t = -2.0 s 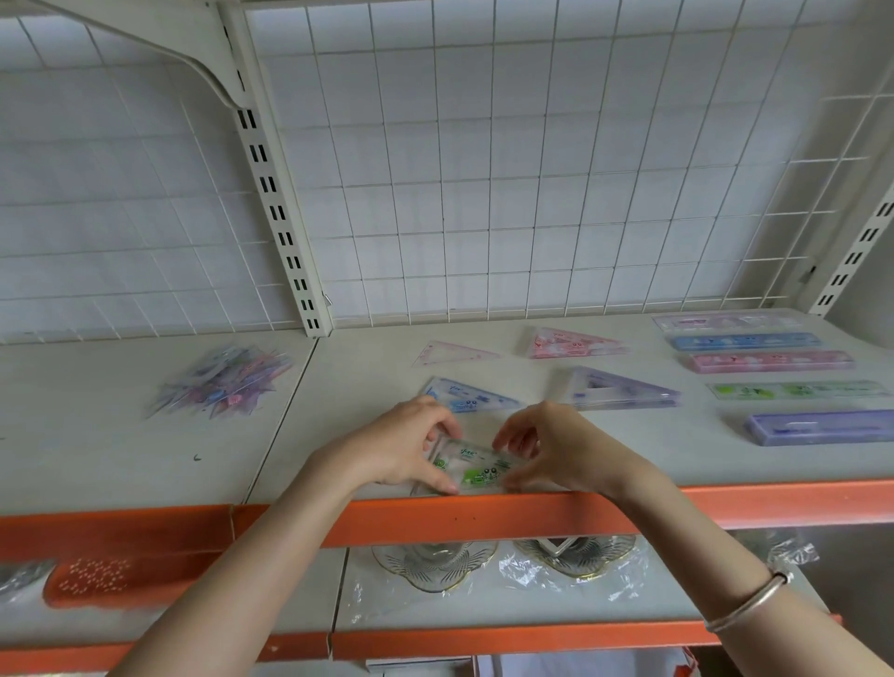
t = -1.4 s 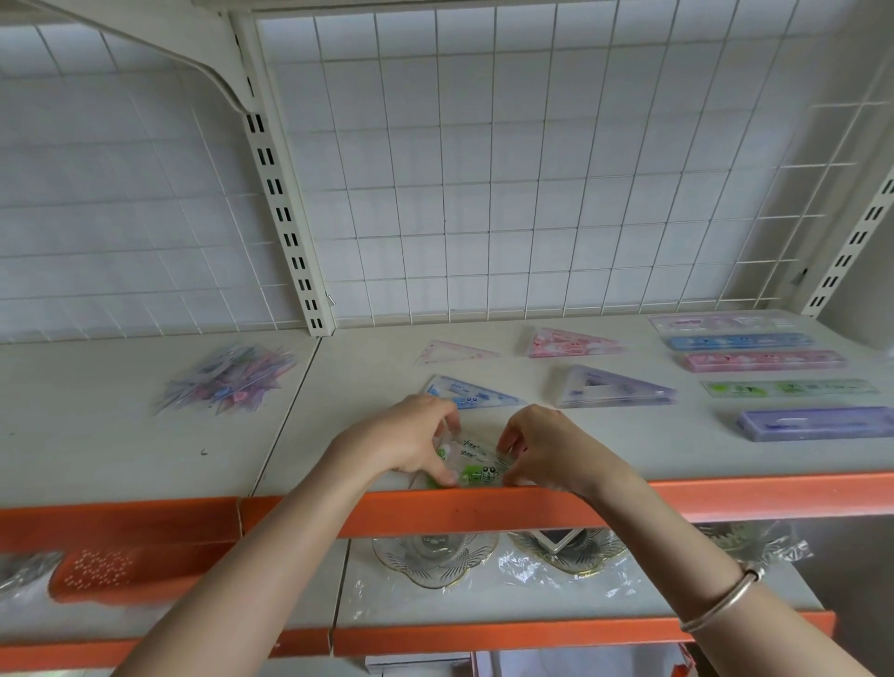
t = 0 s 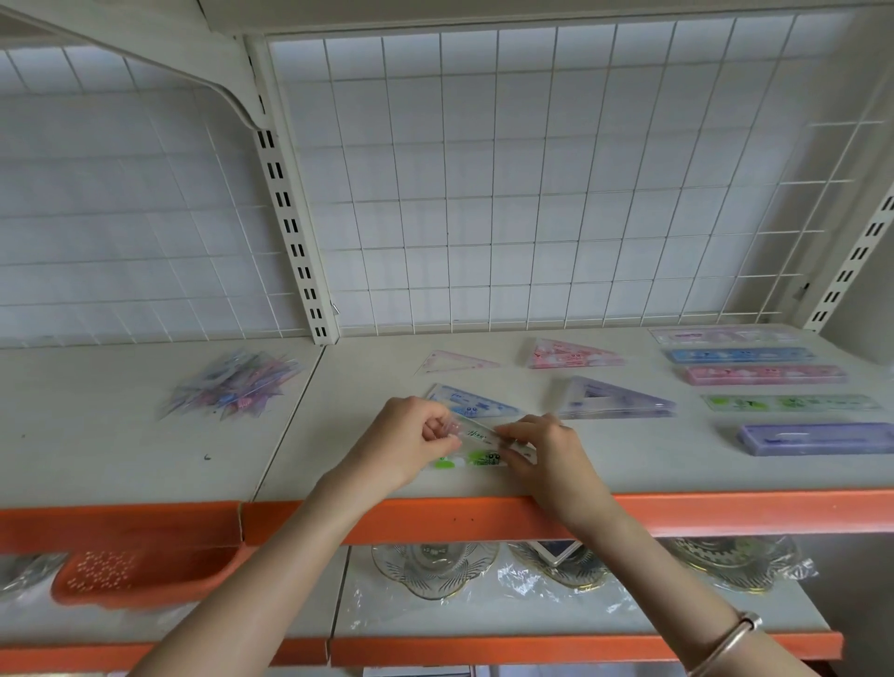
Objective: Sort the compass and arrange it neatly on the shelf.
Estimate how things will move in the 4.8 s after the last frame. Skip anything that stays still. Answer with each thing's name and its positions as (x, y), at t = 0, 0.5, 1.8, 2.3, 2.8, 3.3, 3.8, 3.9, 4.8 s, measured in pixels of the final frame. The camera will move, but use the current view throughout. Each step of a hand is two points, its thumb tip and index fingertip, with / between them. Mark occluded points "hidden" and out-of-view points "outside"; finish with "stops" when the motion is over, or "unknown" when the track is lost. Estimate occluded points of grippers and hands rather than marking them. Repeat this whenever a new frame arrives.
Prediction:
green-patterned set squares: (474, 445) (478, 440) (461, 466) (465, 467) (411, 435) (313, 363) (296, 359) (297, 358) (292, 343)
left hand: (459, 445)/(457, 442) (447, 425)/(441, 405) (438, 483)/(435, 438) (442, 487)/(436, 440) (405, 466)/(396, 409) (339, 400)/(340, 369) (335, 400)/(338, 366) (333, 397)/(338, 364) (324, 377)/(333, 346)
right hand: (503, 447)/(488, 432) (508, 458)/(489, 417) (498, 479)/(494, 450) (510, 474)/(496, 450) (471, 447)/(465, 423) (393, 388)/(387, 370) (387, 389)/(380, 375) (384, 387)/(379, 372) (378, 375)/(375, 354)

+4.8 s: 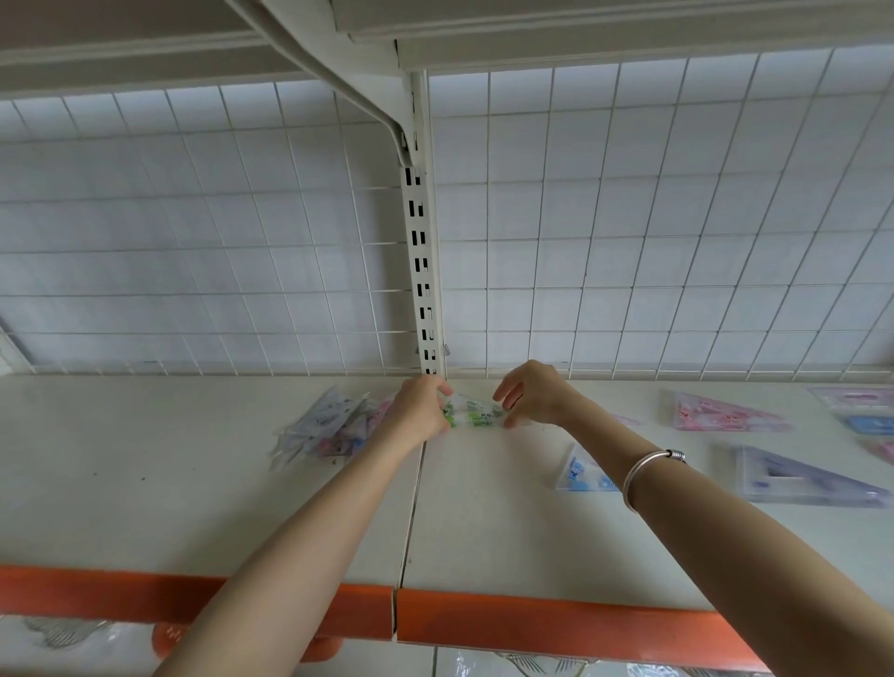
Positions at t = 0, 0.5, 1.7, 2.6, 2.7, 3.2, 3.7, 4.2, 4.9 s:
green-patterned set squares: (472, 413) (473, 414) (471, 421) (532, 436) stops
left hand: (442, 426)/(448, 391) (446, 428)/(447, 395) (439, 430)/(442, 393) (472, 392)/(477, 381) (502, 398)/(505, 385) (558, 410)/(567, 414) (563, 409)/(577, 400) (547, 408)/(553, 399) (525, 416)/(532, 402)
right hand: (506, 429)/(498, 404) (510, 430)/(502, 408) (506, 436)/(498, 415) (556, 404)/(544, 395) (570, 409)/(559, 398) (624, 419)/(608, 421) (633, 421)/(615, 415) (616, 492)/(595, 447) (620, 496)/(596, 462)

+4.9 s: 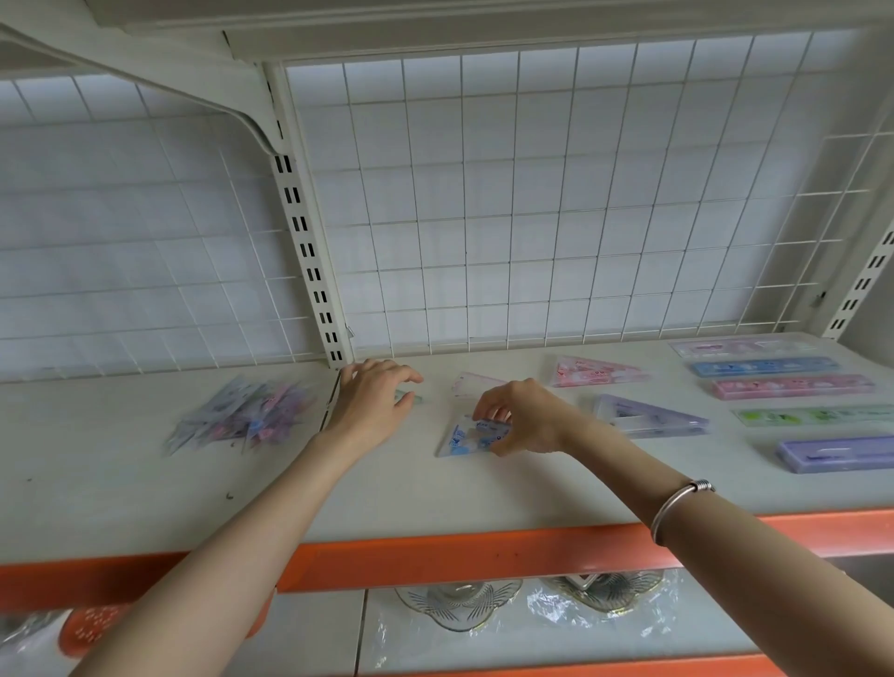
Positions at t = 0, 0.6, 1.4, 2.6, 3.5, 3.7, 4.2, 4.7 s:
stack of purple set squares: (641, 417) (596, 416) (629, 424) (635, 404) (659, 381) (657, 386) (631, 393) (612, 406)
left hand: (411, 385)/(420, 372) (572, 400)/(570, 372) (635, 450)/(613, 400) (635, 435)/(636, 365) (611, 449)/(609, 411) (610, 450)/(602, 407) (567, 401)/(596, 382) (595, 397)/(605, 405)
right hand: (494, 447)/(476, 420) (601, 431)/(590, 385) (656, 442)/(660, 427) (653, 416)/(682, 415) (682, 394)/(708, 400) (682, 397)/(710, 401) (663, 404)/(675, 405) (638, 420)/(629, 393)

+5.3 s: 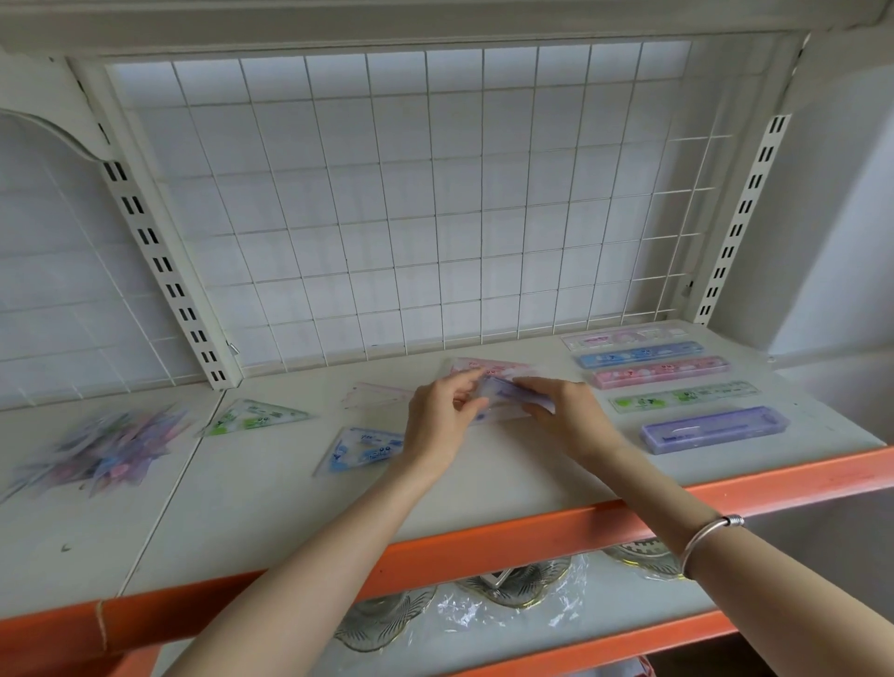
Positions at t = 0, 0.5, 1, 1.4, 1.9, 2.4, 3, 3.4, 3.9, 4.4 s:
stack of purple set squares: (503, 396) (499, 392) (503, 396) (512, 399) (506, 401) (507, 399) (506, 413) (506, 418) stops
left hand: (487, 401)/(485, 364) (483, 393)/(479, 358) (480, 401)/(481, 364) (485, 400)/(488, 364) (487, 402)/(480, 377) (480, 403)/(481, 389) (483, 414)/(476, 399) (487, 411)/(483, 402) (492, 445)/(479, 384) (480, 431)/(479, 389)
right hand: (529, 404)/(512, 381) (529, 417)/(518, 370) (535, 410)/(519, 373) (541, 403)/(530, 385) (538, 408)/(535, 391) (545, 410)/(532, 391) (549, 416)/(534, 406) (548, 419)/(537, 403) (560, 424)/(542, 399) (563, 424)/(545, 411)

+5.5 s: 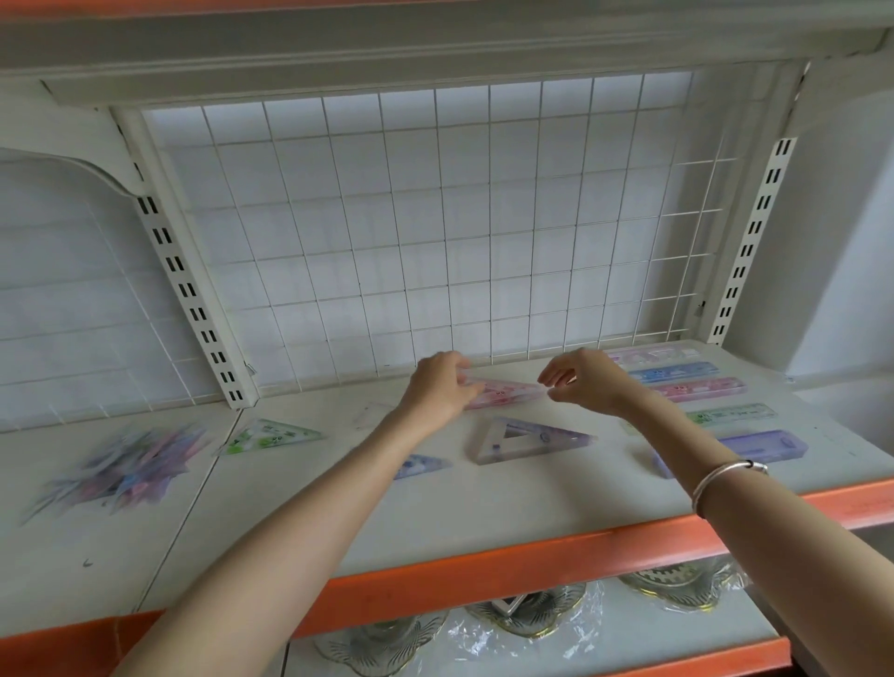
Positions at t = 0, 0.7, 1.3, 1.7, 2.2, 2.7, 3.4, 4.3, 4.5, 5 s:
stack of pink-patterned set squares: (496, 392) (489, 395) (495, 390) (495, 380) (498, 382) (498, 389) (497, 388) (497, 382) (495, 381) (493, 368)
left hand: (482, 385)/(467, 364) (493, 398)/(459, 373) (493, 404)/(467, 393) (485, 392)/(466, 369) (471, 389)/(469, 396) (466, 377)/(474, 353) (474, 404)/(466, 386) (470, 383)/(473, 388) (475, 383)/(471, 381) (483, 366)/(465, 341)
right hand: (552, 390)/(541, 383) (516, 389)/(519, 382) (520, 395)/(523, 392) (521, 382)/(512, 375) (522, 378)/(508, 377) (525, 382)/(512, 373) (523, 400)/(523, 377) (521, 384)/(509, 365) (526, 393)/(510, 372) (524, 375)/(517, 368)

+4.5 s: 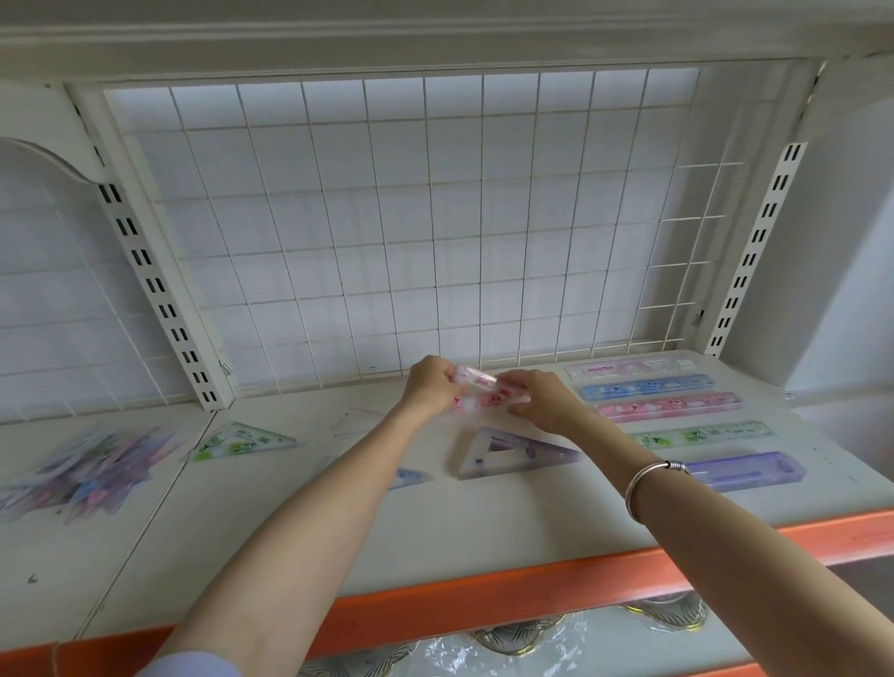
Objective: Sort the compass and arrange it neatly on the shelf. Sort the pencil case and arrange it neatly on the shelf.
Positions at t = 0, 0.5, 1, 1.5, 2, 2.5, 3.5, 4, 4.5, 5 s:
left hand: (461, 391)/(457, 389) (469, 374)/(452, 347) (463, 394)/(464, 344) (457, 401)/(469, 357) (462, 402)/(467, 366) (461, 410)/(455, 355) (450, 418)/(456, 377) (451, 418)/(455, 374) (455, 416)/(456, 373) (443, 384)/(442, 372)
right hand: (514, 403)/(498, 380) (512, 385)/(506, 377) (513, 386)/(507, 381) (510, 388)/(499, 377) (518, 392)/(509, 381) (521, 398)/(512, 378) (527, 412)/(514, 395) (530, 410)/(516, 390) (530, 409)/(514, 386) (522, 408)/(509, 383)

